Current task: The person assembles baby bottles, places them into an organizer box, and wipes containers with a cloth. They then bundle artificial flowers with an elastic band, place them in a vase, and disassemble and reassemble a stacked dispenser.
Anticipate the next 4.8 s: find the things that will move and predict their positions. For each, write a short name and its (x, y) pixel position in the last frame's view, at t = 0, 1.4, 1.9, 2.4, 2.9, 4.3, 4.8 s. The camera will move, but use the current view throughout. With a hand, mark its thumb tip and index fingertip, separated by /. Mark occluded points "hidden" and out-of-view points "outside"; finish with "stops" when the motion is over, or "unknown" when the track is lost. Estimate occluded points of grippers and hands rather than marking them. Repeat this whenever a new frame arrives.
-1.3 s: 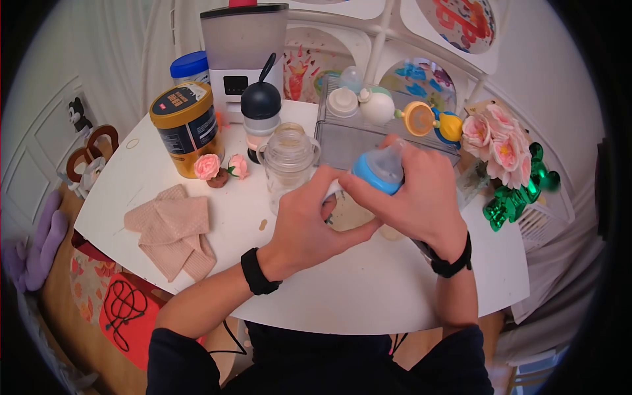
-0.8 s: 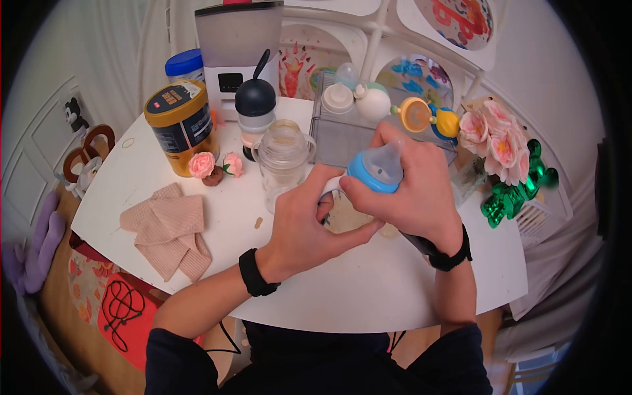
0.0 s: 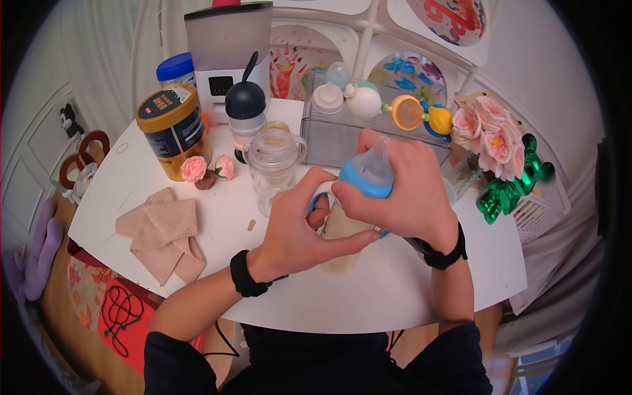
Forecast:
baby bottle with blue collar and white handles: (354, 205) (347, 186) (346, 185) (345, 184) (341, 178) (335, 168) (315, 162)
left hand: (368, 238)/(340, 193) (351, 215)/(324, 182) (350, 214)/(324, 183) (351, 214)/(322, 185) (345, 210)/(316, 184) (331, 206)/(311, 205) (339, 219)/(317, 219)
right hand: (341, 192)/(373, 174) (349, 184)/(368, 149) (359, 161)/(373, 146) (358, 157)/(372, 148) (352, 153)/(364, 140) (355, 146)/(361, 133) (341, 164)/(337, 127)

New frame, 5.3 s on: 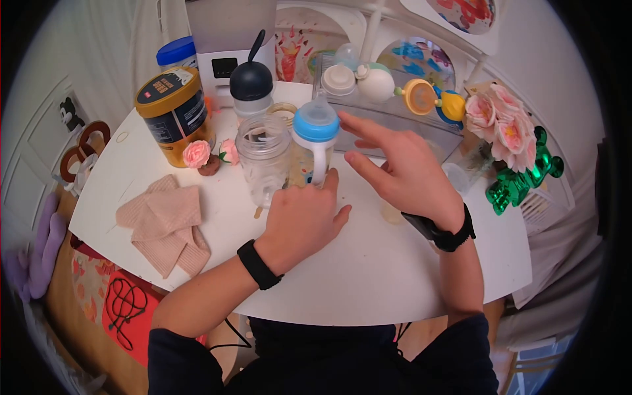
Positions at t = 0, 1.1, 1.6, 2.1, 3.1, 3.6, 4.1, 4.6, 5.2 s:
orange straw lid with green handles: (420, 97) (414, 91) (448, 42) (496, 71) (471, 123) (427, 162) (426, 177) (403, 171) (402, 183)
small amber bottle body: (393, 211) (393, 211) (393, 211) (393, 211) (393, 211) (393, 211) (393, 211) (407, 199) (405, 208)
left hand: (344, 210)/(325, 181) (353, 216)/(331, 208) (353, 218)/(334, 207) (358, 223)/(340, 208) (361, 226)/(346, 211) (365, 234)/(350, 220) (396, 224)/(384, 178) (393, 212)/(382, 166) (387, 222)/(380, 184)
right hand: (354, 154)/(346, 114) (409, 107)/(425, 80) (440, 53)/(458, 34) (490, 87)/(500, 53) (465, 142)/(474, 103) (421, 180)/(431, 147) (419, 194)/(429, 162) (395, 192)/(404, 146) (390, 209)/(403, 159)

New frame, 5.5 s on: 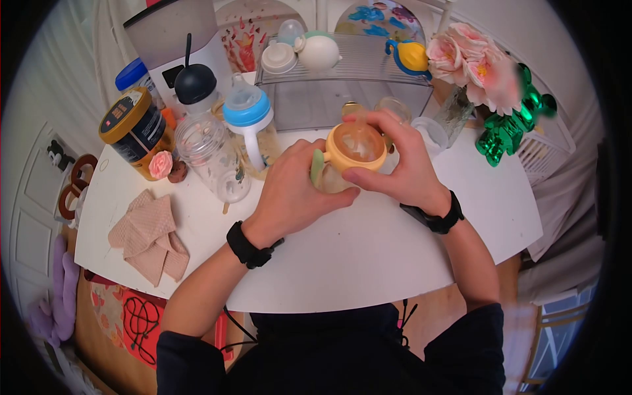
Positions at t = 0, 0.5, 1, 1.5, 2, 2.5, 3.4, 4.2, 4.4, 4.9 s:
orange straw lid with green handles: (355, 147) (361, 146) (359, 147) (360, 150) (360, 150) (464, 46) (393, 92) (398, 81) (433, 67) (437, 96)
small amber bottle body: (336, 178) (340, 181) (339, 182) (338, 183) (341, 181) (342, 161) (319, 150) (312, 150) (310, 139) (310, 139)
rounded amber bottle body: (391, 111) (391, 111) (391, 111) (391, 111) (391, 111) (391, 111) (391, 111) (375, 115) (390, 116) (368, 155)
left hand: (355, 195)/(338, 153) (359, 203)/(339, 152) (357, 208)/(344, 162) (358, 208)/(341, 160) (359, 203)/(345, 155) (353, 195)/(333, 157) (341, 178)/(308, 153) (339, 177)/(308, 147) (342, 179)/(301, 154) (366, 217)/(327, 127)
right hand: (344, 177)/(352, 122) (345, 174)/(356, 121) (346, 177)/(356, 123) (346, 179)/(356, 124) (344, 180)/(357, 124) (459, 52)/(458, 34) (377, 102)/(398, 75) (390, 105)/(394, 62) (421, 94)/(420, 43) (422, 134)/(413, 59)

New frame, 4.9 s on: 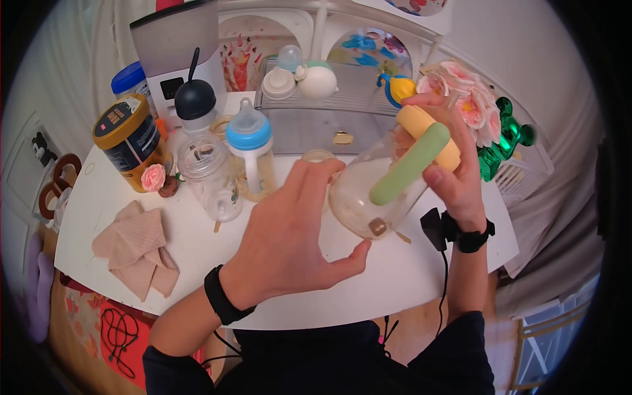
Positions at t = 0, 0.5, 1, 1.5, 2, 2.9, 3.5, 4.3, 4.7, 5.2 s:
orange straw lid with green handles: (429, 138) (387, 149) (388, 152) (393, 147) (397, 161) (403, 162) (402, 162) (395, 159) stops
rounded amber bottle body: (373, 190) (330, 182) (324, 183) (334, 185) (329, 190) (327, 187) stops
left hand: (359, 240)/(331, 160) (329, 223)/(312, 164) (266, 146)/(330, 214) (334, 228)/(316, 149) (329, 236)/(302, 149) (324, 235)/(295, 146) (319, 231)/(304, 149) (324, 224)/(305, 141) (320, 223)/(300, 154) (325, 229)/(302, 156)
right hand: (415, 171)/(410, 103) (400, 158)/(372, 117) (393, 172)/(376, 123) (406, 165)/(384, 121) (406, 182)/(392, 127) (391, 199)/(397, 126) (395, 195)/(398, 125) (388, 187)/(389, 127) (395, 189)/(386, 129) (396, 189)/(390, 128)

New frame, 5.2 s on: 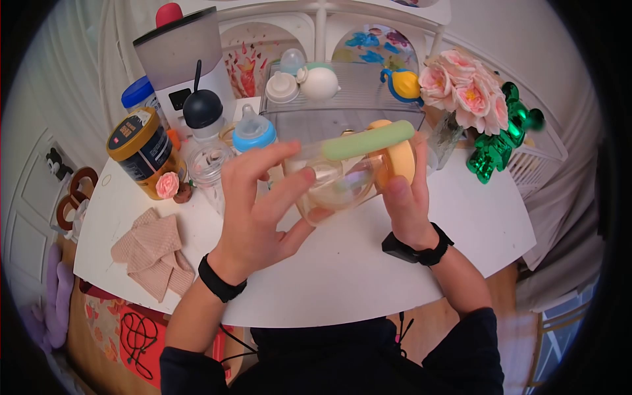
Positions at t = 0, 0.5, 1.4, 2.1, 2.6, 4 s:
orange straw lid with green handles: (394, 152) (393, 152) (395, 169) (480, 137) (478, 158) (464, 158)
rounded amber bottle body: (331, 182) (331, 186) (330, 196) (428, 160) (458, 179) (448, 182)
blue and yellow sippy lid: (404, 85) (404, 85) (404, 85) (404, 85) (404, 85) (394, 55)
left hand: (330, 226)/(299, 156) (335, 227)/(310, 152) (337, 241)/(310, 148) (332, 214)/(313, 149) (320, 211)/(326, 177) (330, 217)/(324, 180)
right hand: (394, 182)/(389, 122) (393, 179)/(386, 122) (400, 211)/(385, 127) (469, 158)/(485, 103) (465, 159)/(486, 147) (392, 68)/(410, 50)

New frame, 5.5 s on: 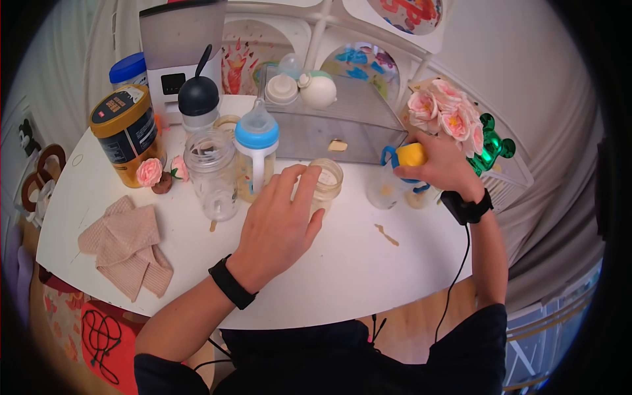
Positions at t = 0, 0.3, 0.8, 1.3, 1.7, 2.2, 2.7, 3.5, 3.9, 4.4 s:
blue and yellow sippy lid: (409, 159) (402, 160) (408, 155) (411, 148) (406, 164) (408, 163) (412, 166) (412, 166) (409, 169) (398, 178)
frosted clear sippy cup body: (388, 185) (388, 185) (375, 182) (337, 164) (332, 167) (337, 172) (339, 172) (341, 169) (338, 173) (326, 185)
left hand: (316, 213)/(316, 171) (315, 212)/(316, 171) (317, 209)/(313, 166) (318, 199)/(289, 162) (324, 186)/(298, 135) (316, 210)/(321, 147) (326, 216)/(312, 140) (323, 209)/(314, 135) (323, 209)/(311, 138) (294, 169)/(290, 158)
right hand: (397, 173)/(411, 149) (391, 173)/(405, 148) (393, 176)/(411, 133) (378, 177)/(403, 112) (366, 196)/(398, 128) (376, 195)/(398, 128) (375, 195)/(400, 130) (373, 198)/(407, 130) (373, 202)/(399, 133) (357, 228)/(394, 140)

